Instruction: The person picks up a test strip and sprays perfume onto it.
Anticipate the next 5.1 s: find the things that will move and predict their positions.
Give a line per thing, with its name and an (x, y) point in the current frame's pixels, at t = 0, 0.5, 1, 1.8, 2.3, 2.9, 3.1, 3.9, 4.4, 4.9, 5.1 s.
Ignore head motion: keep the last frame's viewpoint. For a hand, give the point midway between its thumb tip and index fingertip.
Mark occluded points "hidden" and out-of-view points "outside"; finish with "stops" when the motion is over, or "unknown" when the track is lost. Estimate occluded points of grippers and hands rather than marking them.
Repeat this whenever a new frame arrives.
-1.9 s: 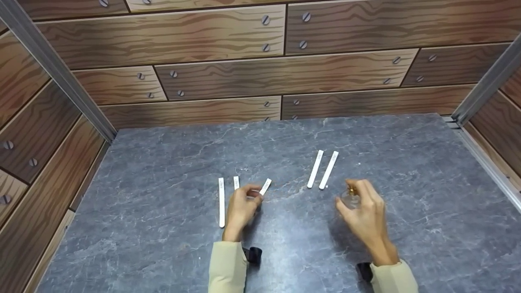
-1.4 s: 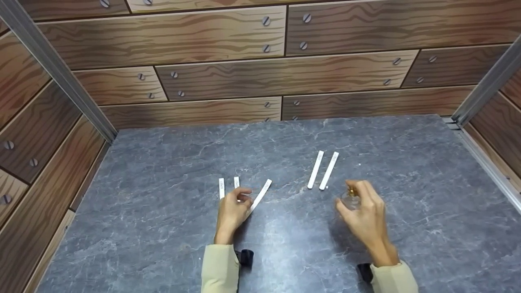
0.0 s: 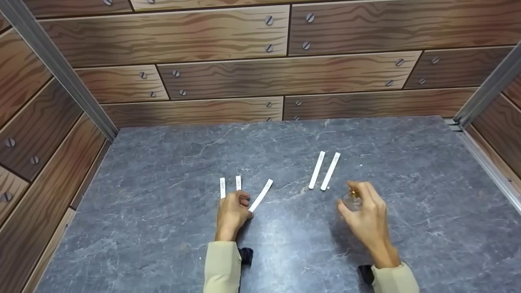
small glass perfume bottle with gold nozzle: (353, 200) (352, 200) (352, 200) (349, 201) (346, 201) (342, 203) stops
white paper test strip: (261, 196) (262, 197) (262, 201) (271, 204) (280, 211) (291, 213) (294, 213) (300, 213) stops
left hand: (257, 210) (257, 211) (259, 210) (276, 216) (287, 222) (298, 225) (301, 224) (307, 225) stops
right hand: (347, 195) (348, 195) (347, 194) (344, 196) (341, 197) stops

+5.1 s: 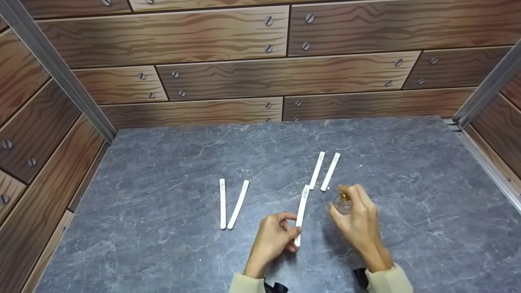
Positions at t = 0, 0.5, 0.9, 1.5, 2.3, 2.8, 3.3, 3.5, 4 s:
white paper test strip: (301, 214) (300, 214) (300, 214) (299, 210) (295, 193) (296, 185) (294, 180) (294, 179) (297, 170)
left hand: (308, 226) (308, 225) (308, 225) (307, 221) (302, 204) (302, 197) (301, 192) (300, 191) (301, 187)

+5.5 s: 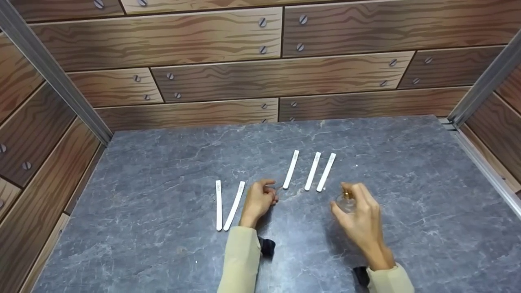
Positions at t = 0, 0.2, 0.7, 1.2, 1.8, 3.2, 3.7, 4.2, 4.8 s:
left hand: (281, 191) (278, 192) (270, 194) (262, 199) (253, 202) (235, 208) (234, 210) (237, 216) (236, 218)

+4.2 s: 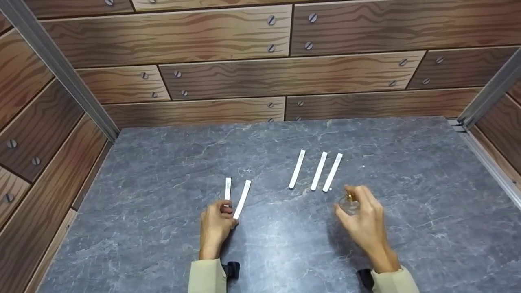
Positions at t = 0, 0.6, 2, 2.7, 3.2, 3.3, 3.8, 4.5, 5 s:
small glass perfume bottle with gold nozzle: (350, 204) (350, 204) (349, 204) (346, 204) (343, 205) stops
white paper test strip: (241, 203) (250, 204) (256, 199) (284, 203) (295, 206) (297, 208) (303, 212) (306, 213) (307, 217)
left hand: (242, 215) (241, 217) (253, 213) (282, 218) (292, 223) (294, 224) (299, 224) (305, 227) (306, 228)

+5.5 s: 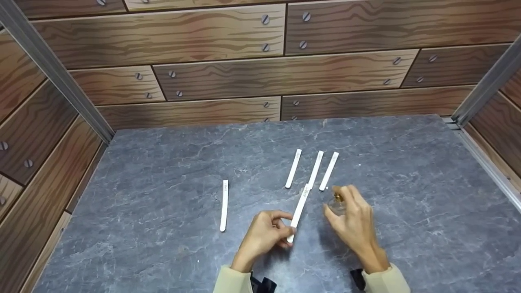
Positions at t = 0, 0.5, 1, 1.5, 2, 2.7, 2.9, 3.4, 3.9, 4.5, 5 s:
white paper test strip: (298, 212) (296, 211) (296, 211) (296, 211) (297, 211) (297, 212) (296, 211) (296, 207) (289, 192) (285, 182) (282, 175)
left hand: (303, 225) (301, 224) (301, 224) (301, 224) (302, 225) (302, 224) (302, 225) (301, 219) (295, 205) (290, 196) (288, 189)

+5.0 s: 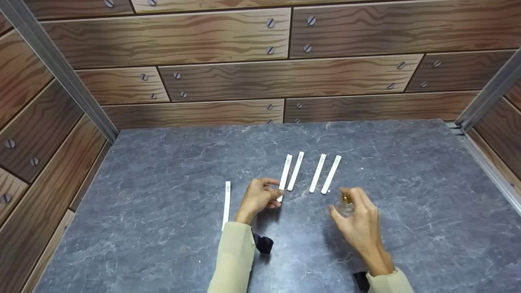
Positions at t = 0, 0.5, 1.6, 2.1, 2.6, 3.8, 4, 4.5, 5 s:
left hand: (290, 192) (290, 188) (281, 185) (279, 188) (277, 199) (258, 207) (254, 208) (246, 211) (233, 210)

